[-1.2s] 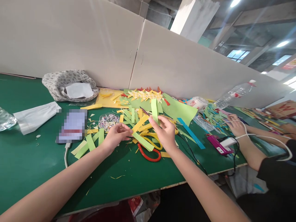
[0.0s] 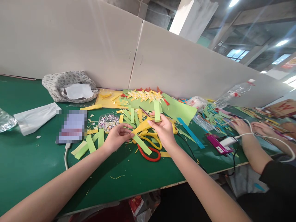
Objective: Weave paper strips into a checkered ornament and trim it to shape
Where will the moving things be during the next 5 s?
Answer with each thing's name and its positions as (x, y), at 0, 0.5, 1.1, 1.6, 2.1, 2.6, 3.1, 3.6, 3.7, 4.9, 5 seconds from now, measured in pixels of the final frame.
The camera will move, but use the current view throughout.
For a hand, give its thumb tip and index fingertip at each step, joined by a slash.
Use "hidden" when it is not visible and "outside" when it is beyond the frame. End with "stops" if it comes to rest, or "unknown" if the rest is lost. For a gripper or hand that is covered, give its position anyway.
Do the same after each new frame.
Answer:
yellow and green paper strip weave: (138, 132) (139, 132) (138, 133) (139, 136) (138, 132) (138, 132) (138, 132) (138, 135) (137, 135) (124, 138) (124, 138)
green paper strip: (157, 111) (158, 109) (145, 121) (135, 122) (161, 118) (153, 115) (151, 112) (144, 115) (143, 116) hidden hidden
left hand: (136, 134)/(132, 130) (136, 135)/(131, 132) (135, 135)/(134, 129) (136, 137)/(134, 134) (134, 133)/(132, 130) (135, 134)/(134, 129) (135, 135)/(134, 132) (136, 138)/(134, 136) (136, 136)/(134, 135) (121, 136)/(121, 138) (121, 136)/(121, 137)
right hand: (149, 120)/(152, 113) (151, 120)/(153, 113) (152, 124)/(152, 113) (149, 131)/(146, 119) (161, 113)/(158, 115) (150, 119)/(150, 117) (147, 123)/(150, 115) (149, 125)/(148, 114) (148, 126)/(149, 112) unknown

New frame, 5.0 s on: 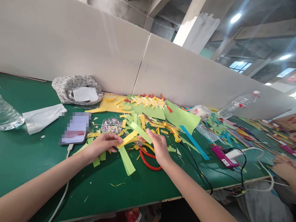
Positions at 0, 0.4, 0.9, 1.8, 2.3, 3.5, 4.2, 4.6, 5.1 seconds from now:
green paper strip: hidden (130, 137) (129, 137) (135, 150) (139, 156) (131, 145) (131, 147) (132, 148) (132, 150)
left hand: (123, 141)/(123, 142) (122, 138)/(122, 140) (122, 138)/(118, 135) (127, 145)/(123, 142) (128, 146)/(123, 144) (124, 142)/(121, 139) (125, 141)/(119, 137) (125, 143)/(120, 139) (126, 144)/(121, 143)

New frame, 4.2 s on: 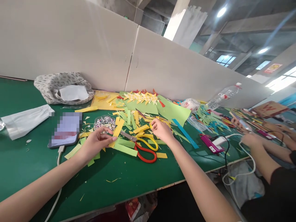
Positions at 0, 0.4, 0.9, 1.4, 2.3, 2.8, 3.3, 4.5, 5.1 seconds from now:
yellow and green paper strip weave: (118, 136) (118, 138) (119, 140) (124, 147) (123, 147) (121, 145) (121, 145) (121, 141) (122, 141)
green paper strip: (125, 143) (126, 144) (126, 146) (130, 157) (130, 156) (129, 153) (128, 153) (128, 147) (129, 149)
green paper strip: hidden hidden hidden (130, 115) (140, 125) (142, 129) (135, 138) (125, 141) (130, 145)
left hand: (118, 138)/(112, 135) (118, 140)/(113, 137) (119, 140)/(115, 140) (123, 148)/(119, 147) (122, 147)/(118, 146) (121, 145)/(118, 144) (121, 145)/(118, 145) (120, 142)/(114, 138) (120, 142)/(118, 141)
right hand: (153, 129)/(152, 125) (143, 132)/(144, 125) (155, 126)/(151, 124) (128, 118)/(131, 117) (141, 127)/(136, 123) (139, 124)/(136, 127) (132, 132)/(130, 136) (125, 139)/(122, 141) (124, 142)/(123, 142)

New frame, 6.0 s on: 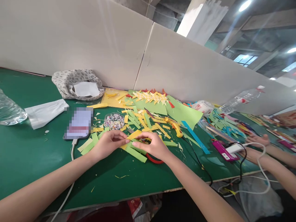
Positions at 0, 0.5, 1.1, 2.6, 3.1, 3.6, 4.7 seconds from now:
yellow and green paper strip weave: (131, 142) (133, 145) (132, 143) (137, 140) stops
right hand: (134, 143)/(134, 141) (132, 138)/(134, 142) (131, 139)/(134, 143) (136, 133)/(137, 135) (138, 131)/(138, 134) (137, 131)/(138, 134) (133, 140)/(135, 134)

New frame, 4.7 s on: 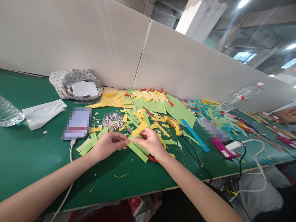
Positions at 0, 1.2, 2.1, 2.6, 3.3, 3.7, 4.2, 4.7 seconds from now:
yellow and green paper strip weave: (136, 139) (135, 138) (134, 140) (133, 140) (133, 141) (131, 144) (125, 132) (129, 146)
green paper strip: (141, 148) (141, 147) (141, 151) (139, 148) (139, 149) (137, 152) (129, 135) (134, 155)
green paper strip: hidden hidden hidden (141, 144) (141, 145) (138, 148) (135, 132) (134, 146)
left hand: (130, 142)/(128, 142) (130, 141)/(127, 142) (130, 141)/(128, 144) (129, 139)/(127, 142) (130, 140)/(127, 143) (128, 139)/(126, 142) (121, 128)/(120, 131) (127, 141)/(126, 144)
right hand: (131, 139)/(134, 133) (132, 138)/(135, 131) (130, 143)/(134, 133) (133, 137)/(136, 129) (131, 137)/(137, 123) (129, 143)/(133, 127) (137, 139)/(137, 130) (110, 107)/(110, 106)

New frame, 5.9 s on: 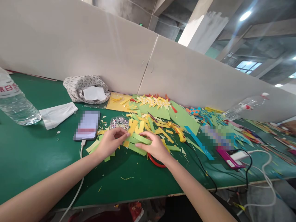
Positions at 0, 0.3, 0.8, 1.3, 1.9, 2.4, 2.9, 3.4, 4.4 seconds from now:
yellow and green paper strip weave: (132, 138) (130, 139) (127, 144) (125, 145) (126, 148) stops
green paper strip: (137, 141) (135, 142) (135, 148) (131, 147) hidden hidden hidden hidden hidden
green paper strip: (142, 139) (140, 138) (135, 144) (132, 143) (131, 145) hidden hidden hidden hidden
folded yellow paper strip: (142, 126) (142, 128) (150, 125) (150, 130) stops
left hand: (130, 135)/(129, 137) (127, 136)/(125, 139) (122, 141)/(119, 140) (122, 145)/(123, 146) (128, 152)/(127, 144) (128, 152)/(125, 143) stops
right hand: (137, 144)/(137, 136) (138, 142)/(139, 134) (149, 138)/(146, 132) (136, 146)/(138, 146) (133, 148)/(131, 144) (131, 151)/(127, 146) (131, 154)/(126, 150) stops

